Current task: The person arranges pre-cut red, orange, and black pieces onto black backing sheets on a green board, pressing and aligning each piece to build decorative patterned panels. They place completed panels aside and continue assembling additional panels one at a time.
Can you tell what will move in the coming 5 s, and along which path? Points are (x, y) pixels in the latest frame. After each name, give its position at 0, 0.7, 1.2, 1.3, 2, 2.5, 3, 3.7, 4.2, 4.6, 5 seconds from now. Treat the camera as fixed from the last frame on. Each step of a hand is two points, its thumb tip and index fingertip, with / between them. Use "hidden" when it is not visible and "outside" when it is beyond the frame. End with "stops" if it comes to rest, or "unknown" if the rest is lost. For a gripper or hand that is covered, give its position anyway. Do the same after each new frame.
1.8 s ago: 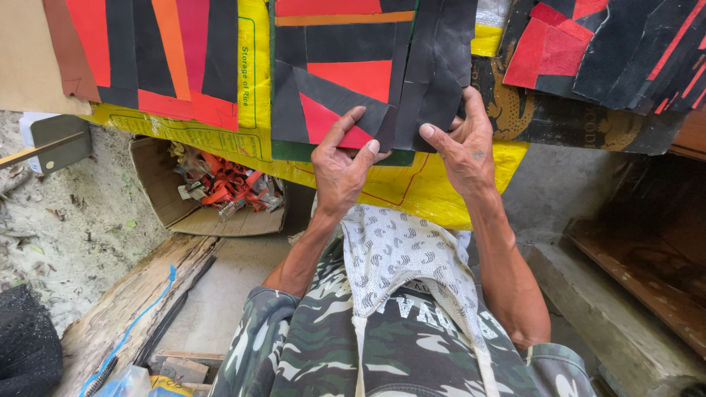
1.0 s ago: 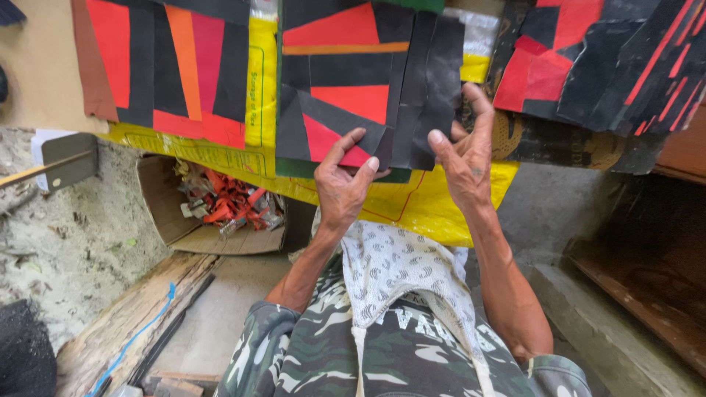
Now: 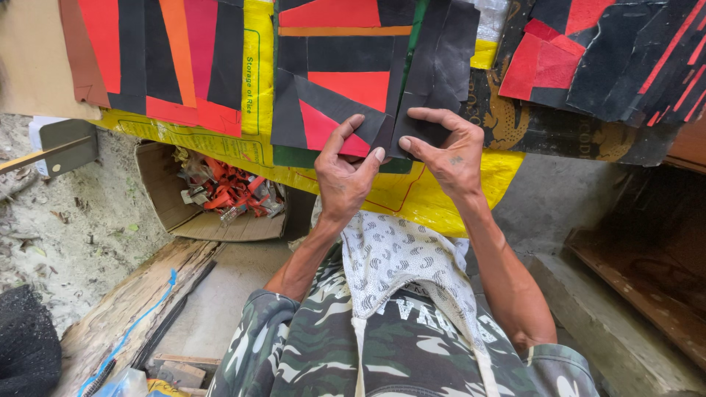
black and red patchwork panel with orange stripe: (340, 65) (337, 66) (342, 65) (341, 64) (340, 62) (349, 64) (362, 69) (363, 70) stops
black leather strip: (438, 73) (438, 74) (436, 72) (437, 71) (438, 73) (442, 72) (456, 75) (457, 76) (458, 77) (456, 78) (453, 81)
left hand: (381, 149)/(363, 116) (380, 151)/(363, 118) (381, 142)/(367, 115) (382, 142)/(367, 116) (384, 137)/(367, 115) (393, 143)/(375, 109) (407, 103)/(415, 72) (404, 106)/(413, 66) (409, 90)/(412, 60) (409, 84)/(414, 44) (411, 63)/(412, 34)
right hand: (401, 140)/(410, 114) (400, 142)/(410, 114) (407, 131)/(419, 95) (407, 129)/(420, 94) (404, 131)/(420, 97) (410, 130)/(429, 93) (436, 120)/(447, 89) (430, 110)/(447, 77) (435, 93)/(453, 60) (430, 89)/(448, 46) (434, 77)/(451, 44)

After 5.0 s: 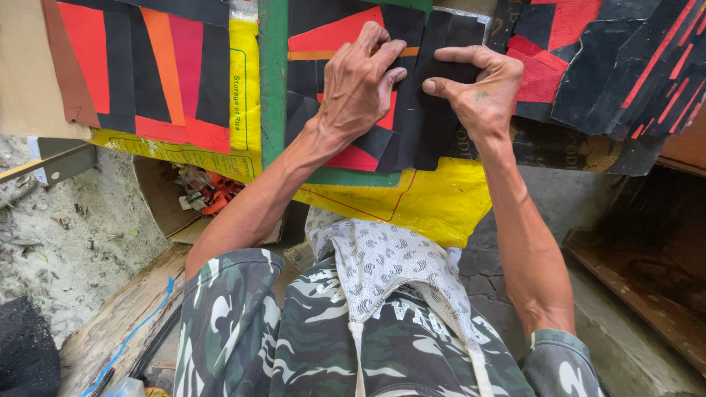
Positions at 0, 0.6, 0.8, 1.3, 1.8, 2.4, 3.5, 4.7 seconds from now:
left hand: (401, 74)/(401, 46) (410, 60)/(433, 9) (413, 61)/(438, 4) (415, 60)/(445, 7) (413, 61)/(439, 10) (418, 57)/(440, 14) (420, 44)/(430, 7) (430, 30)/outside
right hand: (424, 87)/(440, 55) (424, 87)/(442, 55) (427, 71)/(443, 38) (432, 65)/(450, 36) (431, 68)/(448, 38) (431, 63)/(449, 32) (432, 52)/(449, 25) (436, 35)/(447, 16)

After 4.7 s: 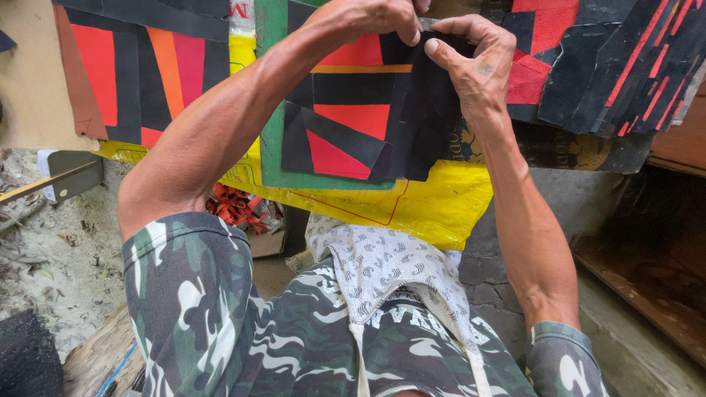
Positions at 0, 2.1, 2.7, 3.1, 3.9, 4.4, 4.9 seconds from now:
black and red patchwork panel with orange stripe: (347, 97) (318, 84) (322, 81) (323, 82) (357, 88) (357, 87) (360, 81)
black leather strip: (430, 105) (403, 67) (406, 68) (414, 69) (445, 86) (448, 84) (451, 74)
left hand: (421, 42)/(431, 11) (363, 36)/(340, 28) (361, 27)/(355, 5) (376, 93)/(383, 64) (398, 127)/(404, 91) (404, 145)/(413, 86) (408, 141)/(413, 80)
right hand: (426, 46)/(436, 28) (382, 47)/outside (396, 46)/outside (398, 51)/outside (420, 103)/(479, 27) (417, 124)/(487, 58) (416, 133)/(486, 68)

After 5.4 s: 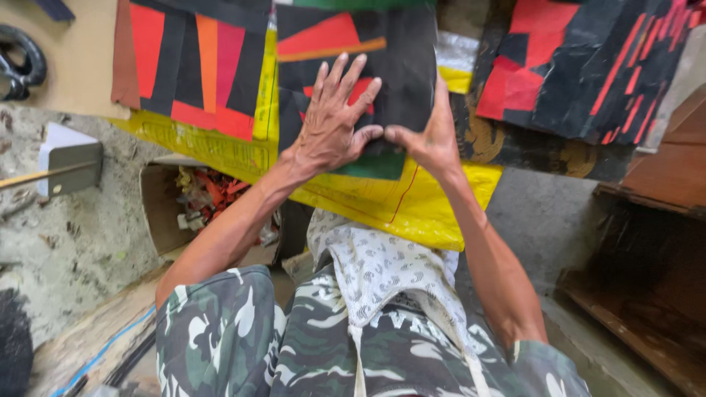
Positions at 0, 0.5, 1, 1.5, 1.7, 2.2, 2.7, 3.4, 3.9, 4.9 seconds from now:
black and red patchwork panel with orange stripe: (334, 82) (325, 75) (296, 66) (204, 78) (202, 77) (190, 67) stops
black leather strip: (410, 71) (405, 65) (390, 15) (222, 4) (217, 4) outside stops
red and black patchwork panel with triangles: (541, 68) (541, 68) (541, 68) (541, 68) (541, 68) (541, 68) (527, 60) (575, 17) (360, 86) (370, 76)
black leather strip: (571, 84) (571, 84) (571, 84) (571, 84) (571, 84) (571, 84) (570, 70) (632, 11) (395, 82) (580, 79)
left hand: (381, 132)/(382, 77) (349, 105)/(325, 53) (264, 80)/(248, 57) (184, 107)/(166, 97) (178, 102)/(163, 97) (380, 114)/(379, 91) (508, 141)/(544, 96) (510, 36)/(570, 6) (362, 149)/(375, 104) (349, 132)/(366, 115)
right hand: (385, 133)/(426, 65) (391, 104)/(449, 31) (397, 71)/outside (438, 131)/(467, 94) (436, 142)/(466, 106) (587, 149)/(616, 127) (585, 137)/(616, 102) (549, 121)/(579, 73) (417, 123)/(421, 98) (560, 137)/(576, 94)

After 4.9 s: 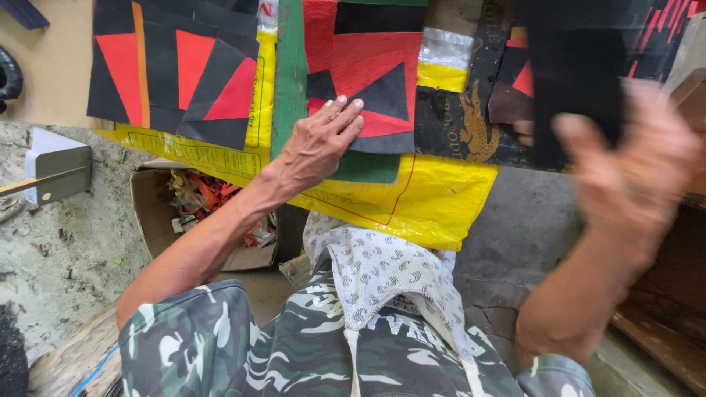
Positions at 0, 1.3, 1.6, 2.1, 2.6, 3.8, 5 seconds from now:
red and black patchwork panel with triangles: (362, 75) (348, 95) (339, 93) (321, 98) (324, 101) stops
black leather strip: (578, 79) (414, 78) (420, 90) (411, 118) stops
left hand: (342, 133)/(359, 114) (319, 175)/(292, 136) (354, 157)/(325, 131) (346, 172)/(327, 149) (350, 172)/(342, 151) (358, 177)/(348, 152) (359, 177)/(352, 156)
right hand: (557, 136)/(573, 92) (413, 120)/(403, 102) (422, 130)/(414, 109) (399, 167)/(400, 146) (412, 158)/(400, 145) (408, 160)/(401, 143) (405, 163)/(396, 151)

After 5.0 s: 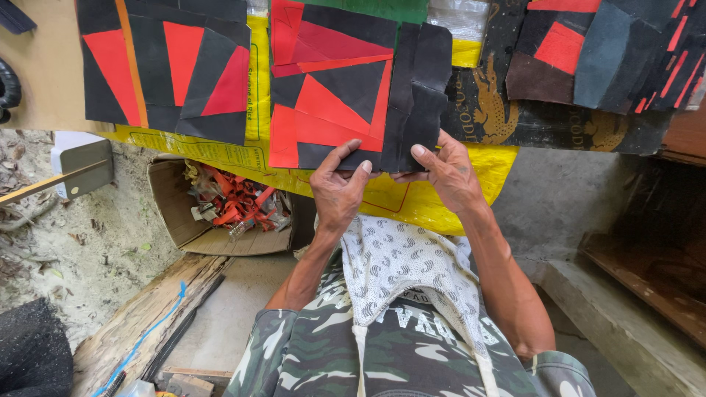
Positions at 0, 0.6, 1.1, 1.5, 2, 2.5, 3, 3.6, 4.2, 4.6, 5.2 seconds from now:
black leather strip: (417, 97) (420, 94) (420, 94) (421, 94) (432, 95) (425, 93) (426, 92) (428, 97) (433, 96) (433, 96) (425, 105)
left hand: (368, 163)/(360, 141) (363, 161)/(361, 141) (364, 161)/(362, 141) (371, 162)/(361, 140) (371, 163)/(358, 139) (374, 155)/(354, 131) (378, 150)/(356, 131) (375, 150)/(355, 133) (373, 128)/(372, 95) (360, 111)/(356, 98) (368, 152)/(362, 130)
right hand: (416, 146)/(407, 133) (446, 134)/(456, 113) (417, 129)/(417, 108) (404, 142)/(412, 107) (406, 142)/(422, 110) (390, 155)/(417, 108) (397, 140)/(413, 99) (400, 134)/(420, 101) (405, 138)/(424, 109) (404, 138)/(423, 109) (403, 143)/(416, 111)

